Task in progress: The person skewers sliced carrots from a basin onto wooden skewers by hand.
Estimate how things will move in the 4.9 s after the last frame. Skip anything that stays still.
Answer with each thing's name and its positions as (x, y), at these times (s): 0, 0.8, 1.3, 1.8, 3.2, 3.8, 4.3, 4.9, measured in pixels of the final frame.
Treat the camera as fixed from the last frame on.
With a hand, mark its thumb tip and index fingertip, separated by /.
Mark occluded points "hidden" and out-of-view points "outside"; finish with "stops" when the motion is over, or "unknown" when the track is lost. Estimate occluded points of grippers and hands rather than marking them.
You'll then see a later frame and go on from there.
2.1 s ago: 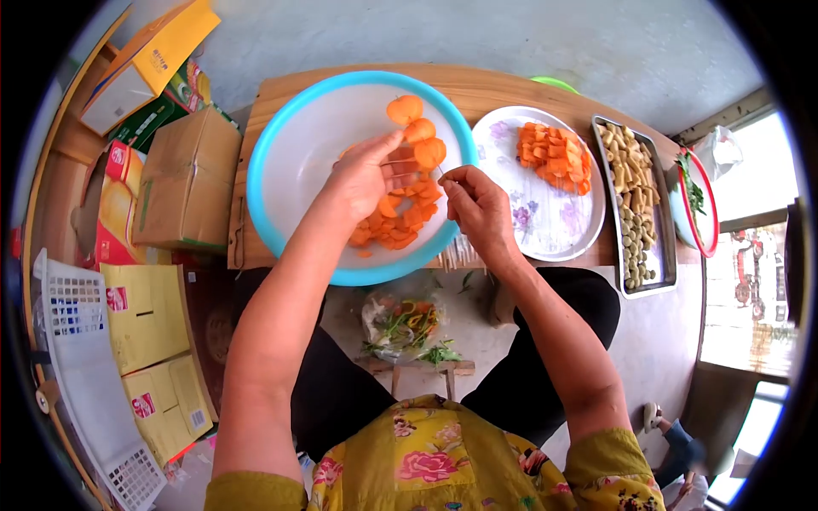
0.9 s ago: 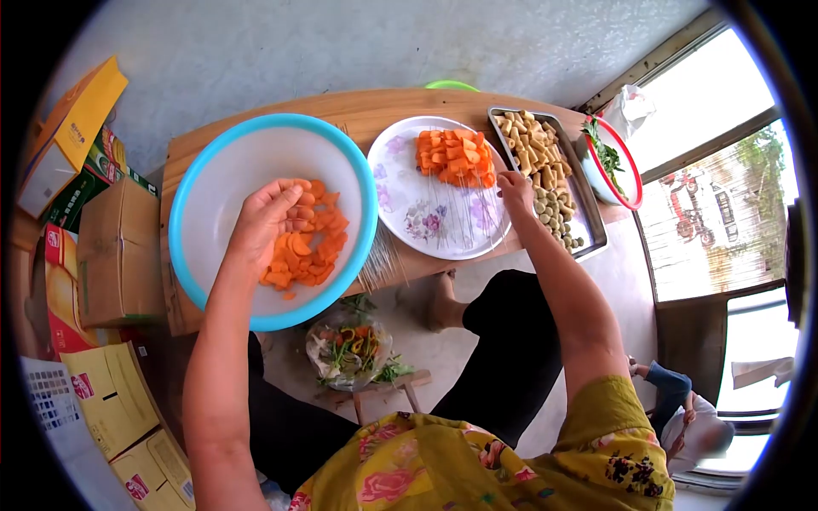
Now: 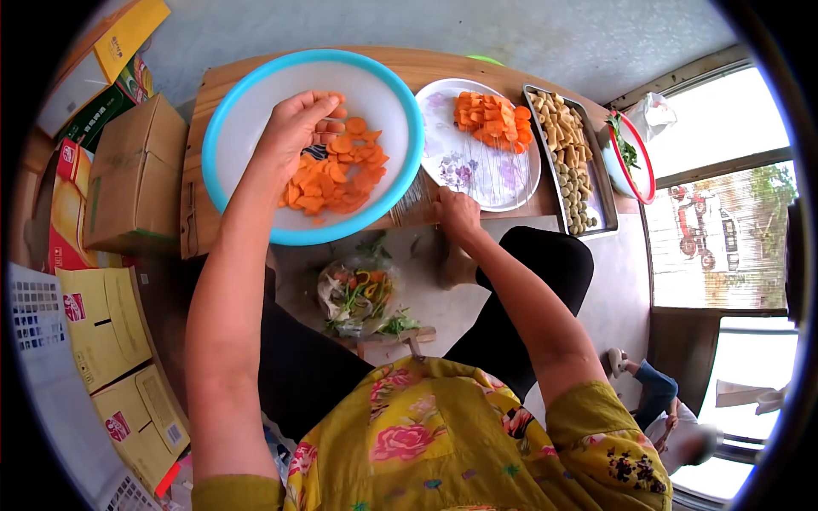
thin wooden skewer: hidden hidden hidden hidden (429, 212) (464, 229) (372, 186) (402, 136)
left hand: (333, 97)/(342, 102) (347, 104)/(354, 107) (351, 107)/(355, 111) (356, 114)/(361, 119) (378, 125)/(382, 131) (383, 126)/(385, 135) (350, 101)/(363, 114) (336, 161)/(337, 156)
right hand: (436, 204)/(444, 201) (436, 201)/(436, 201) (432, 206)/(434, 203) (429, 225)/(435, 225) (431, 207)/(431, 220) (469, 235)/(465, 246) (436, 188)/(423, 197) (398, 123)/(379, 133)

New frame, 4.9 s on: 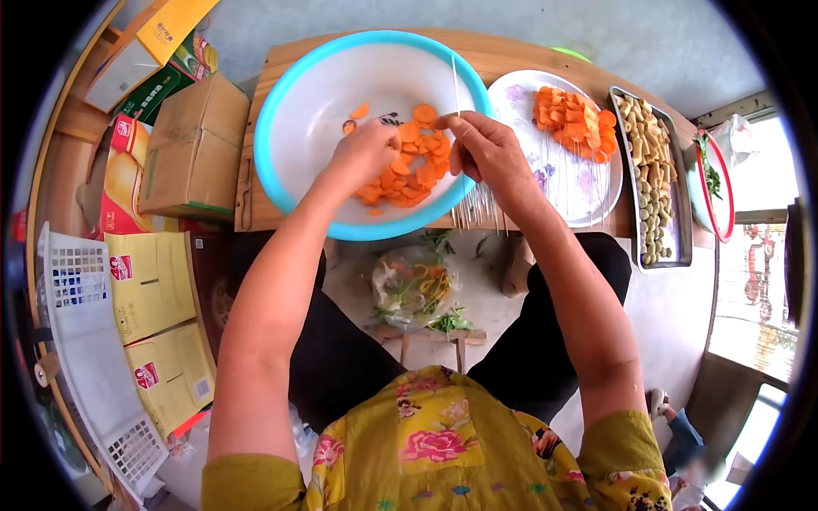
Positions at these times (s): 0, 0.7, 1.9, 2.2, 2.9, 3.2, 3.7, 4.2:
thin wooden skewer: (460, 134) (466, 148) (473, 194) (473, 193) (473, 190) (472, 187) (469, 182) (468, 180)
half-moon carrot slice: hidden (400, 111) (430, 94) (432, 95) (434, 91) (436, 91) (427, 92) (428, 92)
left hand: (395, 152)/(397, 146) (409, 102)/(412, 101) (416, 90)/(419, 89) (421, 90)/(423, 91) (422, 87)/(426, 88) (421, 85)/(425, 87) (413, 84)/(415, 85) (412, 84)/(413, 84)
right hand: (455, 120)/(436, 129) (464, 123)/(444, 120) (452, 132)/(433, 116) stops

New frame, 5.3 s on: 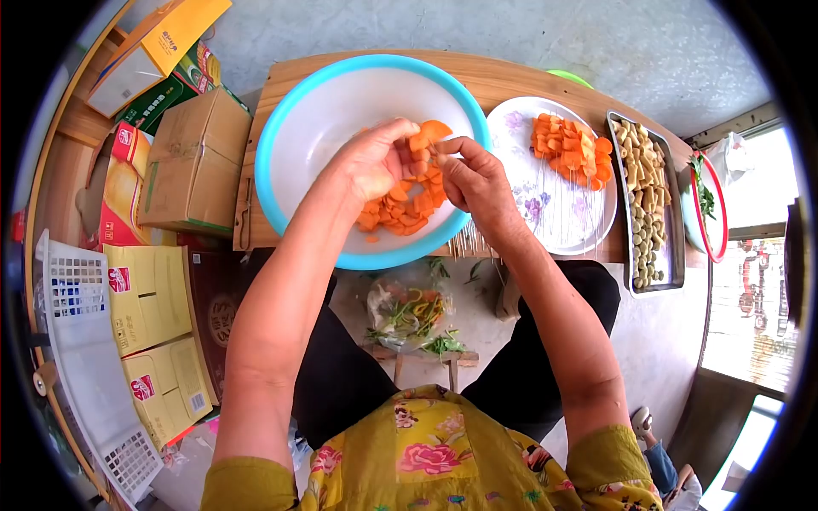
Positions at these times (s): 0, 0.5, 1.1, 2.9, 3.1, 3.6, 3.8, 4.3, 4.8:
thin wooden skewer: (463, 215) (463, 196) (477, 177) (465, 195) stops
half-moon carrot slice: (429, 134) (411, 118) (455, 134) (434, 154) stops
narrow half-moon carrot slice: hidden hidden hidden (393, 107) (395, 106) (399, 105) (403, 106) (411, 115) (402, 107)
left hand: (416, 125)/(417, 127) (397, 109)/(398, 113) (417, 159)/(409, 160) (388, 106)/(391, 104) (390, 103)/(392, 101) (395, 104)/(397, 102) (396, 109)/(397, 104) (405, 115)/(407, 110) (389, 103)/(391, 103)
right hand: (443, 158)/(436, 159) (443, 164)/(441, 168) (461, 149)/(455, 156) (443, 167)/(442, 177) stops

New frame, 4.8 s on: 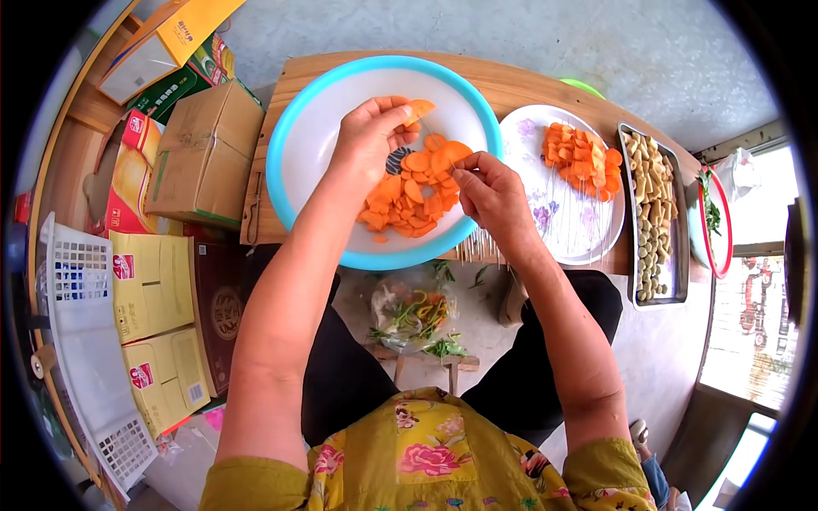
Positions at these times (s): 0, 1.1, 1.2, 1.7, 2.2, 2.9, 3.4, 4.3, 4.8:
thin wooden skewer: (476, 198) (471, 196) (471, 195) (468, 196) (470, 195) (480, 184) (487, 186) (490, 194) (475, 201)
half-moon carrot slice: (451, 156) (447, 158) (447, 158) (444, 158) (445, 158) (459, 142) (467, 146) (466, 156) (450, 164)
narrow half-moon carrot slice: (418, 110) (409, 111) (409, 111) (411, 113) (420, 119) (448, 124) (456, 128) (454, 140) (438, 148)
wide half-moon carrot slice: hidden hidden hidden hidden hidden hidden hidden (416, 135) (410, 115)
left hand: (405, 105)/(407, 105) (394, 106)/(401, 109) (395, 106)/(401, 108) (396, 107)/(405, 111) (411, 116)/(417, 122) (413, 137)/(413, 144) (387, 183)/(383, 179) (413, 132)/(416, 127) (403, 109)/(410, 106)
right hand: (459, 173)/(457, 180) (456, 174)/(455, 180) (456, 173)/(455, 179) (451, 172)/(449, 178) (455, 172)/(454, 179) (468, 157)/(458, 163) (474, 162)/(465, 168) (475, 169)/(467, 177) (459, 178)/(458, 188)

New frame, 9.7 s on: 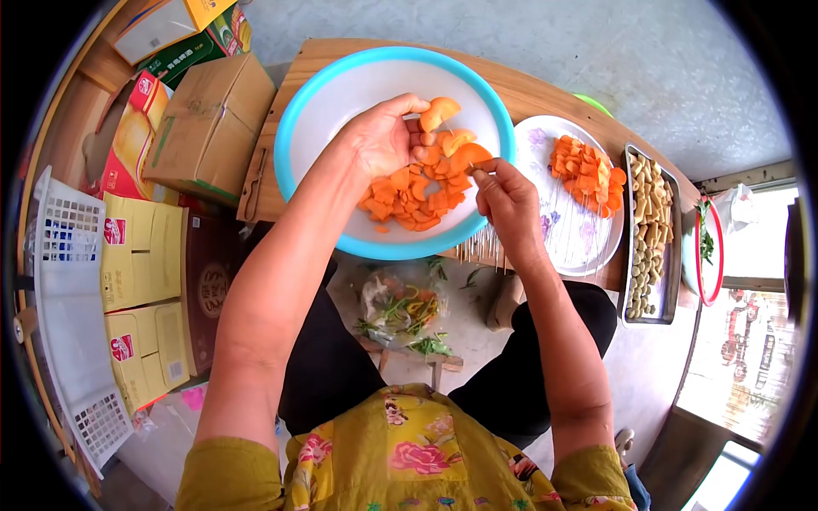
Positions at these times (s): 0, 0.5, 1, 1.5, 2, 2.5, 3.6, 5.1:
wide half-moon carrot slice: (440, 111) (439, 112) (450, 114) (451, 112) stops
left hand: (426, 101)/(431, 109) (428, 103)/(435, 107) (438, 104)/(447, 107) (456, 118)/(455, 108) (455, 125)/(457, 112) (458, 124)/(460, 107) (468, 149)/(458, 117) (460, 117)/(464, 120)

